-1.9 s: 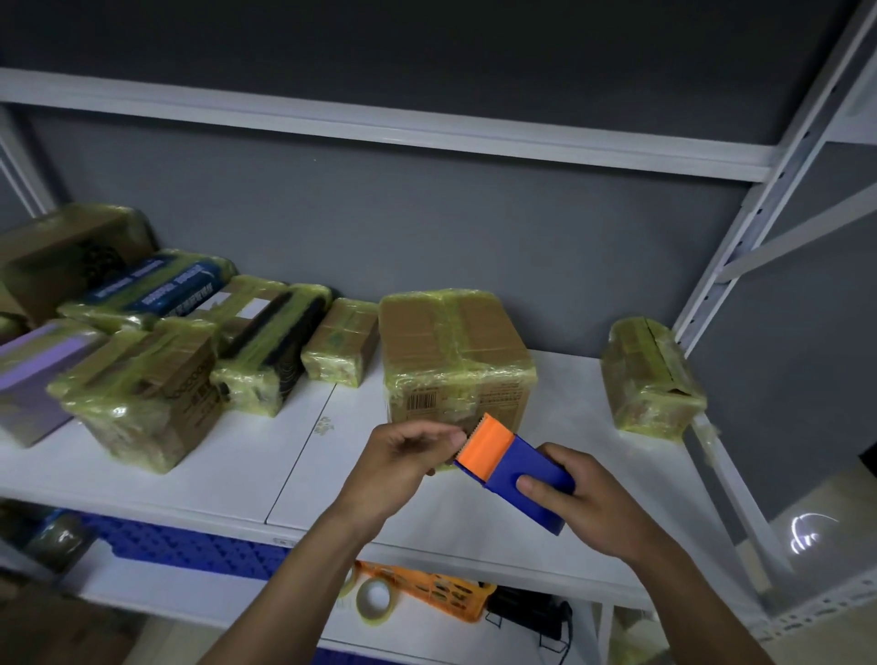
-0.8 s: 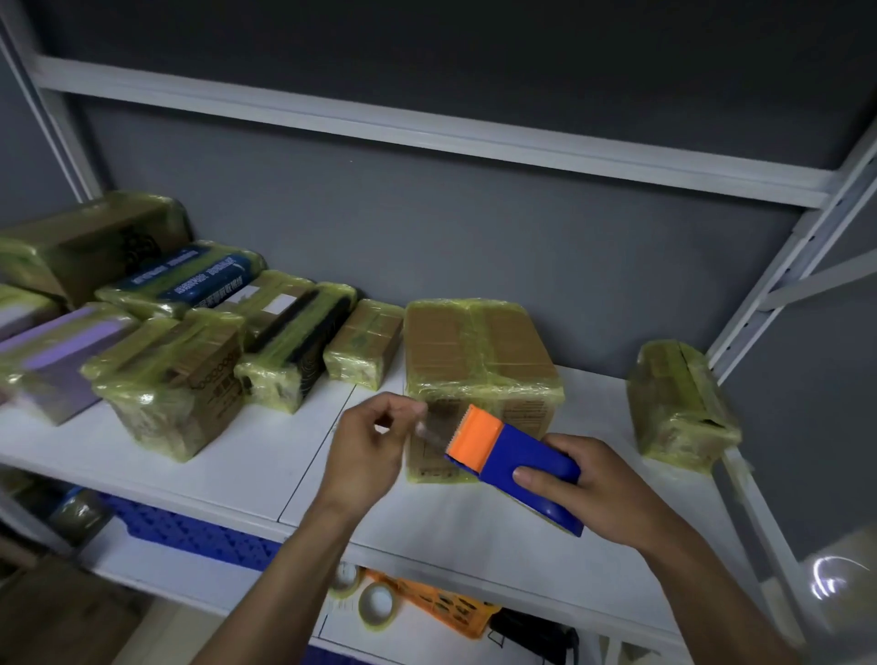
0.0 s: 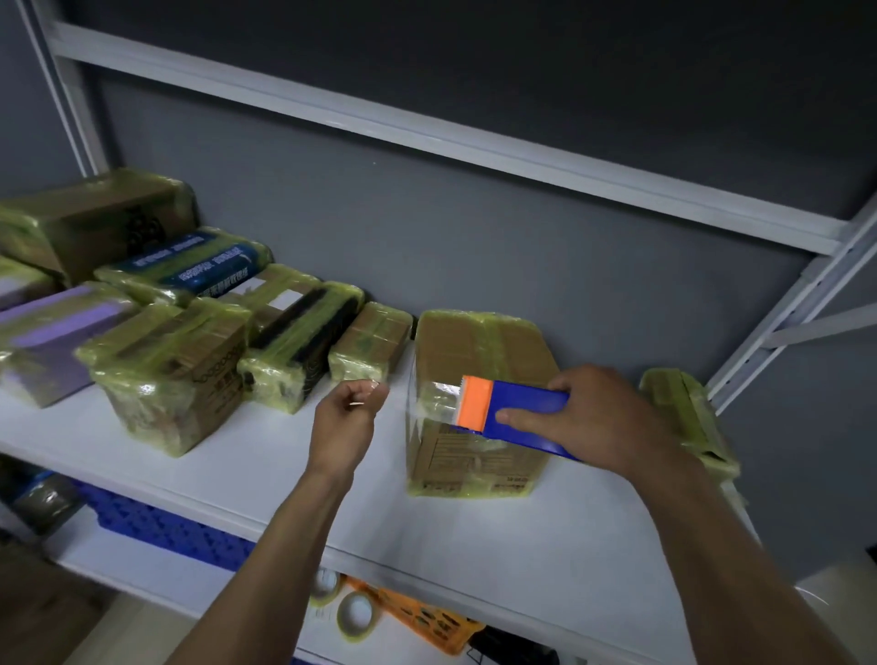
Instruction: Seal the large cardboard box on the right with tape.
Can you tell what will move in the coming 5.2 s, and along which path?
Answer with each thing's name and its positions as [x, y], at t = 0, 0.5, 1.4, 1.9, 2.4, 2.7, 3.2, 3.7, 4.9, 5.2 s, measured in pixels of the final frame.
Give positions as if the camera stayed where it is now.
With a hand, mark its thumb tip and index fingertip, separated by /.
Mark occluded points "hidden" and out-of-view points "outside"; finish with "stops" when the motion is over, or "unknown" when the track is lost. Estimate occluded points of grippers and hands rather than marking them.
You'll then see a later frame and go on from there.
blue and orange tape dispenser: [515, 414] [506, 402] [512, 404] [529, 412] [551, 408] [549, 408] [552, 414] [582, 426] [606, 438] [604, 442]
left hand: [384, 384]/[378, 391] [410, 398]/[411, 404] [444, 408]/[440, 373] [446, 403]/[448, 383] [452, 411]/[468, 390] [478, 408]/[473, 395] [474, 403]/[476, 395] [461, 411]/[486, 392] [485, 414]/[488, 410] [444, 429]/[515, 406]
right hand: [498, 416]/[548, 424] [482, 406]/[531, 387] [492, 406]/[536, 394] [512, 412]/[553, 405] [528, 411]/[581, 397] [525, 413]/[579, 396] [531, 417]/[577, 415] [557, 429]/[609, 419] [578, 434]/[630, 427] [574, 438]/[628, 432]

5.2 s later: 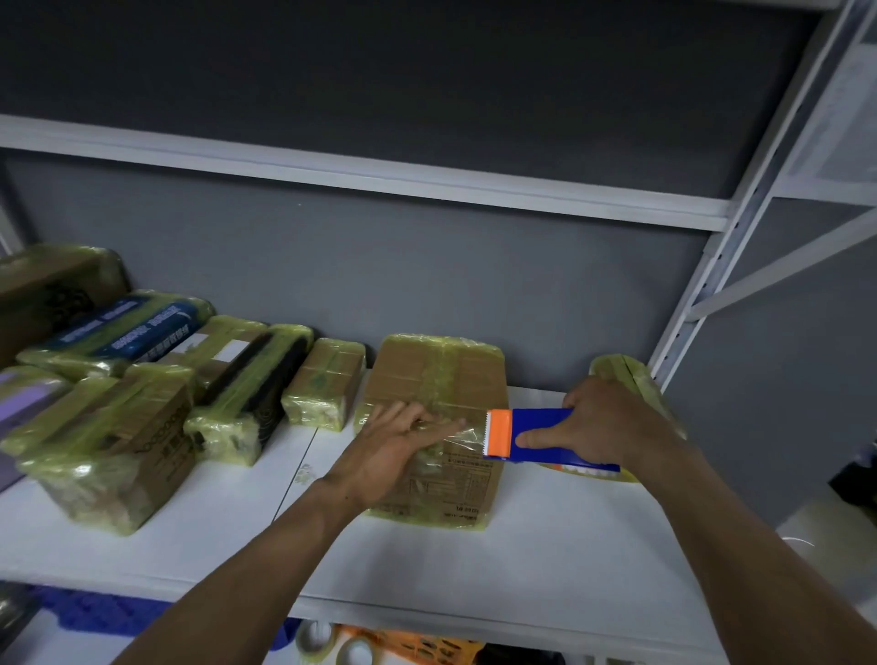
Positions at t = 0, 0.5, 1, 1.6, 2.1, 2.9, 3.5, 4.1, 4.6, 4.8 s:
blue and orange tape dispenser: [544, 437] [541, 439] [543, 452] [550, 452] [545, 463] [603, 496] [596, 513] [542, 494] [525, 483] [518, 480]
left hand: [397, 453]/[460, 418] [468, 437]/[459, 433] [450, 437]/[462, 429] [464, 457]/[469, 434] [459, 451]/[457, 437] [455, 448]/[461, 430] [457, 452]/[476, 433] [480, 455]/[465, 449] stops
right hand: [515, 439]/[566, 424] [514, 439]/[564, 428] [518, 451]/[563, 437] [523, 451]/[570, 440] [519, 459]/[560, 454] [577, 490]/[627, 502] [568, 507]/[609, 512] [514, 489]/[559, 493] [497, 478]/[549, 483] [496, 474]/[546, 482]

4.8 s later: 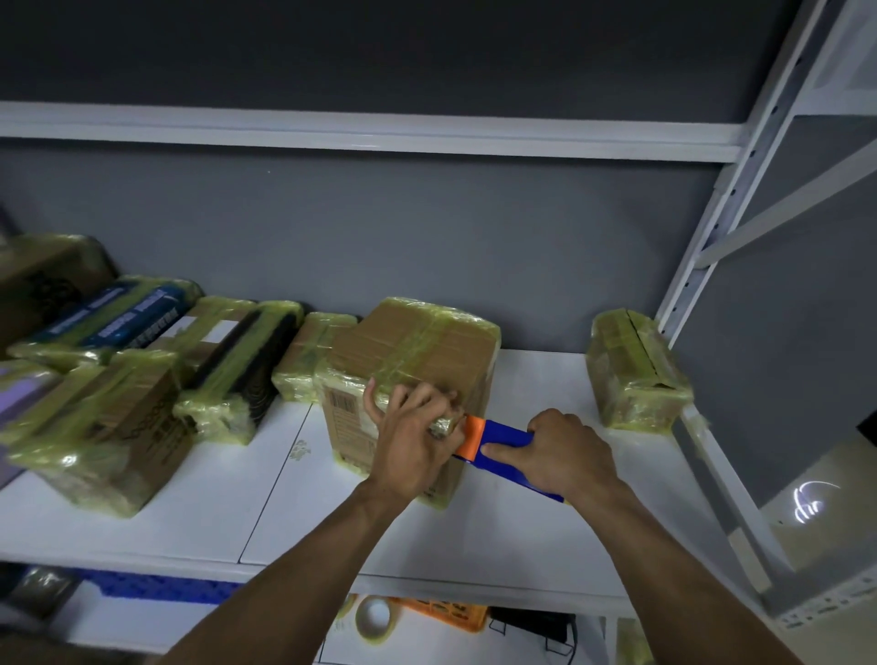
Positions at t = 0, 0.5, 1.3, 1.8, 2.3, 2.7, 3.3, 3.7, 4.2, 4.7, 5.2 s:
blue and orange tape dispenser: [506, 448] [511, 437] [536, 418] [556, 417] [531, 450] [506, 465] [490, 470] [495, 451] [463, 400] [463, 388] [465, 389]
large taped cardboard box: [410, 392] [406, 393] [453, 389] [431, 378] [482, 389] [472, 390] stops
left hand: [464, 419]/[453, 417] [470, 428]/[458, 412] [404, 406]/[406, 398] [511, 398]/[474, 377] [423, 404]/[430, 371] [427, 415]/[432, 408] [416, 435]/[424, 441] [342, 399]/[344, 404] [347, 388]/[338, 393] [379, 397]/[375, 400] [382, 397]/[391, 390]
right hand: [482, 444]/[535, 449] [496, 431]/[545, 442] [530, 399]/[553, 427] [552, 397]/[571, 422] [523, 437]/[546, 462] [491, 459]/[515, 476] [478, 468]/[497, 478] [483, 452]/[505, 457] [432, 402]/[492, 401] [431, 393]/[490, 367] [428, 395]/[487, 360]

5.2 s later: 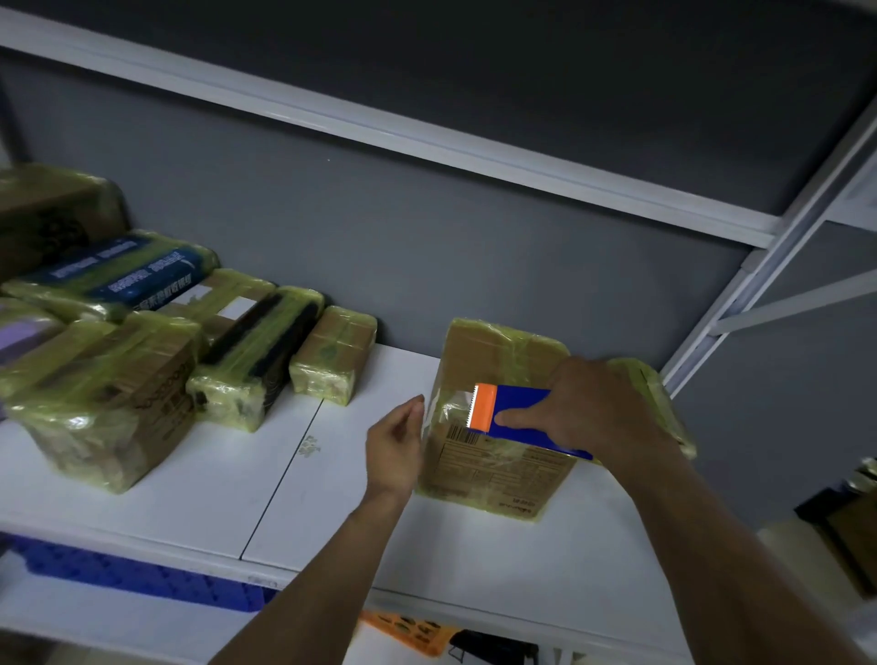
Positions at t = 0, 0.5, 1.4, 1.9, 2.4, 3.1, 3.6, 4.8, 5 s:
blue and orange tape dispenser: [522, 417] [534, 421] [564, 430] [558, 433] [562, 439] [596, 446] [596, 450] [616, 458] [614, 460]
left hand: [423, 408]/[431, 403] [454, 415]/[461, 387] [461, 413]/[472, 401] [492, 422]/[486, 412] [487, 426]/[493, 418] [512, 448]/[503, 422] [521, 437]/[520, 429] [537, 436]/[540, 421] [537, 444]/[544, 429]
right hand: [490, 417]/[543, 391] [508, 423]/[547, 389] [543, 432]/[590, 418] [533, 437]/[584, 413] [540, 442]/[584, 422] [571, 447]/[620, 432] [573, 449]/[621, 438] [592, 451]/[638, 446] [588, 453]/[635, 450]

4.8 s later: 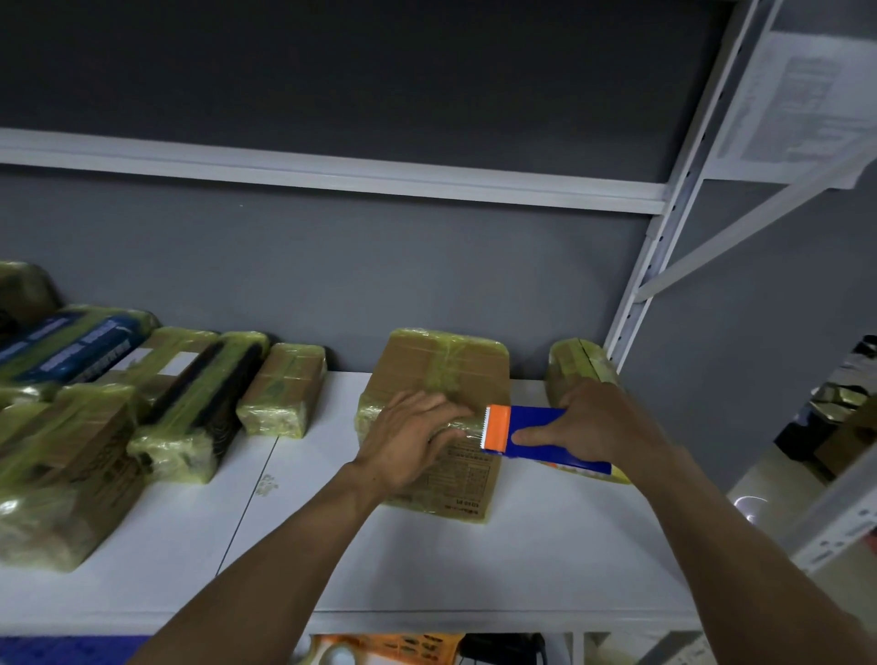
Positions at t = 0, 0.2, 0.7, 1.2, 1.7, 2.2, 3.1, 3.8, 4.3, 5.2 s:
blue and orange tape dispenser: [539, 435] [536, 437] [524, 446] [534, 452] [530, 458] [572, 478] [526, 476] [503, 461] [483, 475] [474, 498]
large taped cardboard box: [436, 421] [435, 421] [431, 422] [416, 419] [414, 418] [418, 416] [416, 415] [410, 411] [343, 437] [265, 443]
left hand: [464, 429]/[467, 414] [466, 437]/[473, 421] [452, 432]/[459, 422] [433, 444]/[455, 422] [447, 436]/[459, 423] [442, 436]/[455, 421] [469, 440]/[447, 436] [473, 438]/[452, 429] [420, 460]/[400, 454] [349, 470]/[340, 436]
right hand: [513, 433]/[560, 420] [509, 435]/[557, 424] [501, 448]/[546, 435] [507, 447]/[551, 434] [502, 451]/[543, 447] [546, 474]/[587, 481] [499, 475]/[544, 476] [488, 459]/[532, 458] [470, 462]/[510, 482] [461, 476]/[498, 510]

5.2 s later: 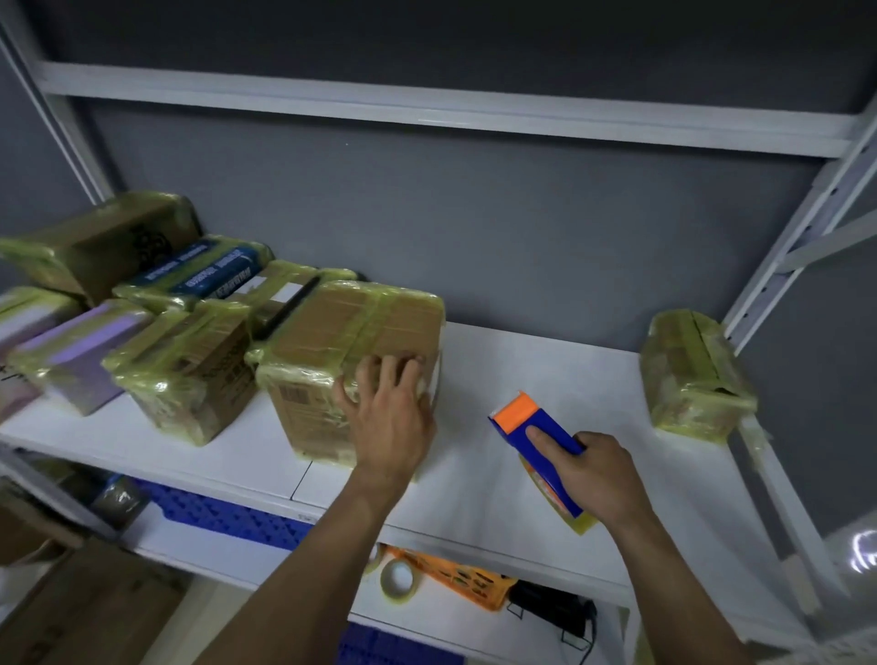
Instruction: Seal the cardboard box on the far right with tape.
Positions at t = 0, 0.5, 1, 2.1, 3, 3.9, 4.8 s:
blue and orange tape dispenser: [543, 454] [670, 466] [789, 494] [674, 490] [602, 457] [601, 460] [567, 464]
small yellow-taped cardboard box: [695, 376] [695, 376] [716, 370] [601, 436] [584, 519] stops
left hand: [423, 405]/[418, 372] [578, 422]/[589, 396] [709, 405]/[705, 377] [584, 497]/[574, 426] [517, 432]/[531, 442] [467, 447]/[471, 449] [491, 481]/[491, 488]
right hand: [532, 430]/[567, 471] [677, 440]/[680, 489] [798, 474]/[780, 516] [694, 467]/[688, 524] [595, 421]/[628, 466] [584, 430]/[618, 450] [531, 435]/[600, 448]

